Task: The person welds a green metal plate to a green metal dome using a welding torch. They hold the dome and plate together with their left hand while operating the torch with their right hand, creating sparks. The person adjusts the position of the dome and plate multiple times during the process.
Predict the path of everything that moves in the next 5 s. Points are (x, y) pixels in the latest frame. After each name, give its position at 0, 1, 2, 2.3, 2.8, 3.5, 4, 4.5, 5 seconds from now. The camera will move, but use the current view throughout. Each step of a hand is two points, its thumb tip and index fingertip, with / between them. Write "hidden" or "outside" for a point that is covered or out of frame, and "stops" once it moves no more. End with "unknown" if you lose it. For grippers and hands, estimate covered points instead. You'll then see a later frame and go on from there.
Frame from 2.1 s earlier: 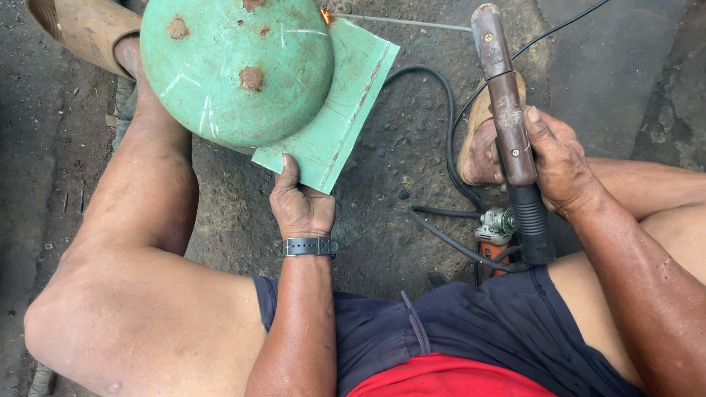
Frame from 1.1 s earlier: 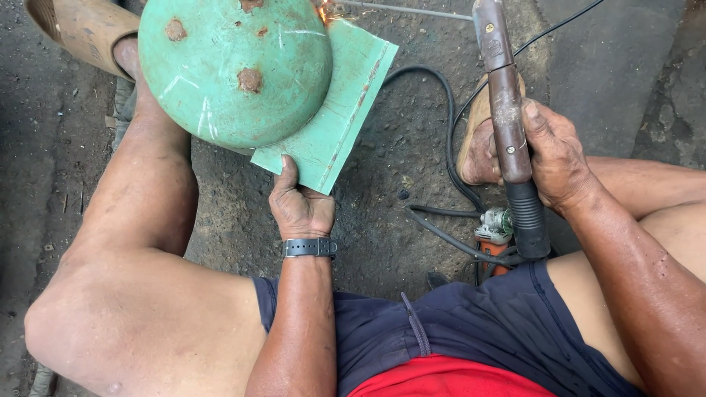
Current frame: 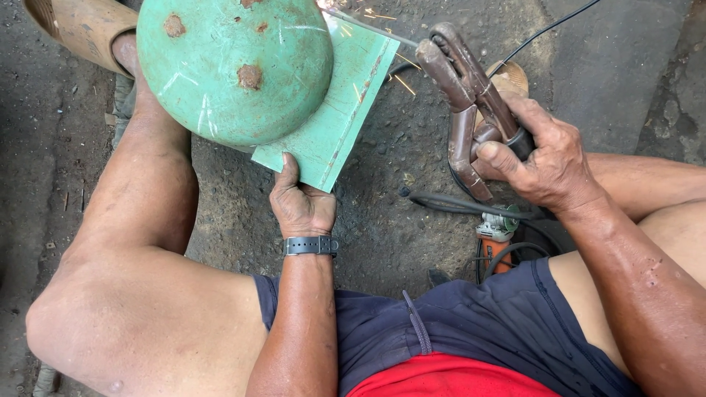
welding electrode holder: (477, 108) (512, 128) (503, 129) (505, 129) (508, 126) (505, 129) (549, 144) (538, 183) (635, 171)
right hand: (485, 146)/(495, 92) (531, 100)/(500, 122) (519, 105)/(492, 132) (525, 103)/(496, 125) (523, 101)/(500, 135) (522, 105)/(497, 130) (593, 132)/(537, 145) (579, 170)/(510, 193) (665, 136)/(587, 152)

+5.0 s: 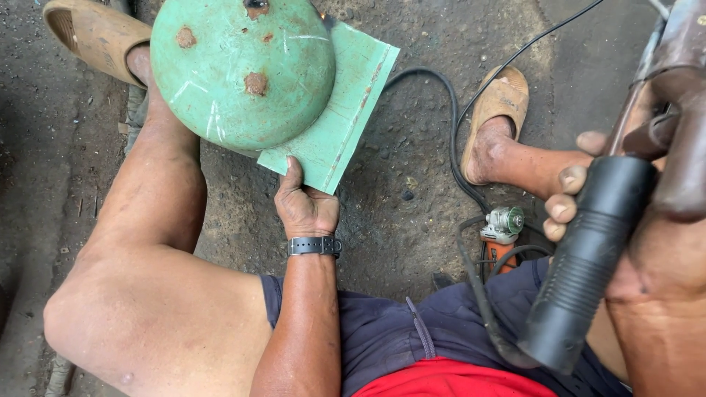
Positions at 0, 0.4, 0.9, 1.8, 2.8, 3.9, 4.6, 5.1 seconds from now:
welding electrode holder: (629, 165) (616, 179) (521, 174) (497, 192) (472, 194) (471, 194) (474, 188) (486, 188)
right hand: (656, 131)/(582, 148) (674, 172)/(582, 146) (533, 187)/(511, 174) (502, 217)/(512, 193) (479, 218)/(490, 195) (478, 216)/(486, 202) (480, 213)/(485, 201) (491, 206)/(490, 187)

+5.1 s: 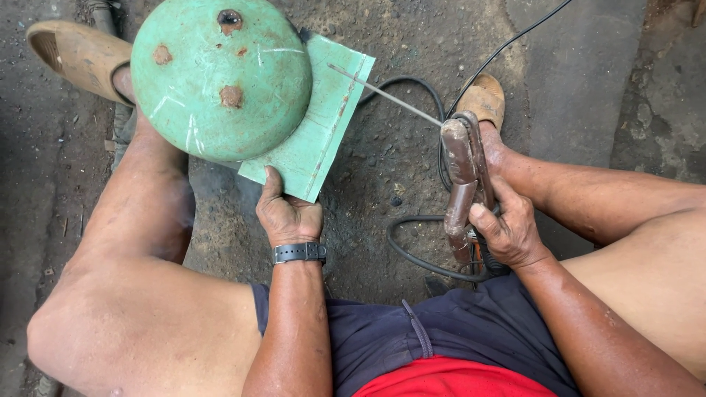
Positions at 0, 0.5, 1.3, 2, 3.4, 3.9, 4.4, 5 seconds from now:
green metal dome: (222, 78) (216, 84) (221, 84) (228, 84) (236, 88) (242, 109) (235, 100) (238, 100)
welding electrode holder: (467, 190) (449, 194) (474, 185) (501, 185) (481, 177) (472, 221) (504, 216) (503, 209)
left hand: (267, 164)/(271, 159) (266, 167)/(272, 162) (269, 167)/(274, 163) (276, 170)/(274, 162) (249, 145)/(262, 151) (237, 152)/(272, 162) (245, 153)/(277, 164) (248, 152)/(278, 165)
right hand: (472, 207)/(471, 189) (460, 214)/(459, 201) (478, 198)/(474, 184) (512, 191)/(489, 185) (490, 192)/(478, 157) (484, 191)/(473, 165) (508, 164)/(485, 186) (511, 154)/(489, 187)

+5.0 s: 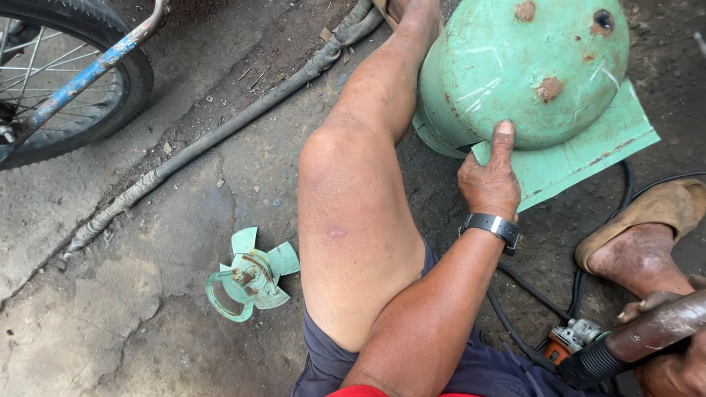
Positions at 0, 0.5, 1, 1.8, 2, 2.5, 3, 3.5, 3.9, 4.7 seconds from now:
green metal dome: (524, 72) (526, 75) (529, 77) (496, 135) (518, 119) (547, 61) (539, 65) (552, 65) (574, 59) (538, 39)
green metal plate: (576, 154) (578, 154) (581, 155) (554, 168) (574, 168) (586, 154) (578, 155) (589, 157) (580, 155) (523, 149)
welding electrode holder: (640, 336) (636, 336) (643, 337) outside outside (662, 318) (652, 306) (671, 309) outside outside
left hand: (506, 124)/(481, 147) (508, 125)/(491, 140) (510, 127)/(493, 145) (507, 130)/(499, 167) (529, 125)/(505, 143) (536, 116)/(507, 124) (538, 116)/(504, 127) (558, 114)/(511, 124) (567, 110)/(508, 100) (497, 79)/(455, 86)
right hand: (697, 297)/(643, 307) (665, 307)/(639, 308) (703, 306)/(685, 279) outside outside (648, 341)/(662, 311) (645, 323)/(647, 295) (654, 320)/(649, 294) outside outside

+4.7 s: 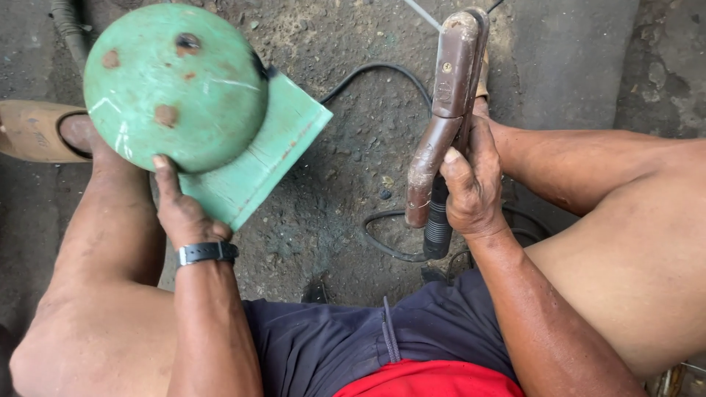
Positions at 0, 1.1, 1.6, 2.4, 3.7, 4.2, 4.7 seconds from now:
green metal dome: (175, 88) (190, 106) (187, 101) (175, 98) (148, 65) (133, 73) (120, 81)
green metal plate: (265, 154) (285, 161) (282, 159) (272, 150) (244, 132) (226, 139) (211, 145)
welding electrode holder: (448, 130) (435, 145) (431, 174) (442, 145) (426, 5) stops
black ground cable with clamp: (375, 66) (375, 66) (375, 66) (375, 66) (375, 66) (344, 95) (334, 140)
left hand: (160, 147)/(169, 158) (184, 169)/(209, 177) (183, 171)/(206, 177) (172, 163)/(201, 169) (124, 116)/(149, 133) unknown
right hand: (448, 148)/(444, 122) (438, 156)/(436, 129) (439, 192)/(441, 160) (433, 141)/(443, 123) (400, 44)/(397, 26) (357, 122)/(356, 114) (348, 158)/(350, 161)

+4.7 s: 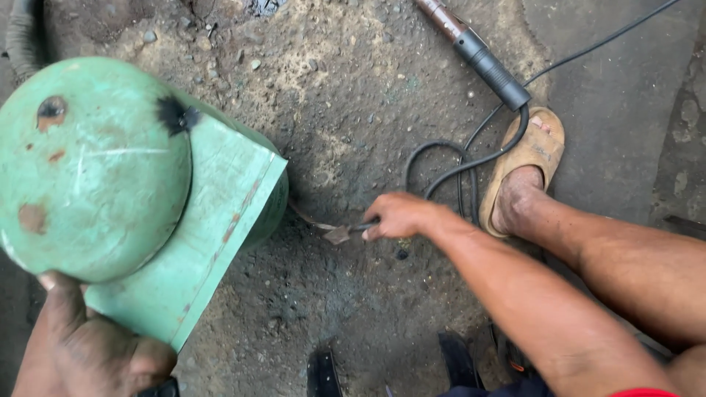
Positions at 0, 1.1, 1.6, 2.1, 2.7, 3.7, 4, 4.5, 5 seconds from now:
green metal dome: (94, 169) (179, 197) (178, 222) (184, 206) (188, 201) (193, 204) (186, 210) (184, 213) (187, 205)
green metal plate: (207, 232) (293, 253) (292, 273) (296, 255) (299, 246) (302, 253) (299, 258) (297, 258) (304, 256)
welding electrode holder: (474, 51) (474, 51) (474, 51) (474, 51) (474, 51) (474, 51) (474, 51) (474, 51) (453, 68)
black ground cable with clamp: (355, 228) (381, 206) (379, 204) (378, 208) (368, 235) (390, 199) stops
left hand: (48, 275)/(116, 292) (172, 298)/(190, 285) (172, 328)/(189, 294) (184, 296)/(207, 279) (194, 299)/(209, 283) (173, 318)/(198, 289) (178, 293)/(209, 274) (175, 297)/(204, 280) (184, 303)/(209, 290)
right hand: (367, 237)/(368, 235) (340, 238)/(340, 231) (389, 207)/(388, 203) (333, 250)/(336, 233) (349, 269)/(355, 249) (331, 252)/(331, 260) (330, 254)/(330, 263) (328, 255)/(329, 265) (449, 150)/(472, 127)

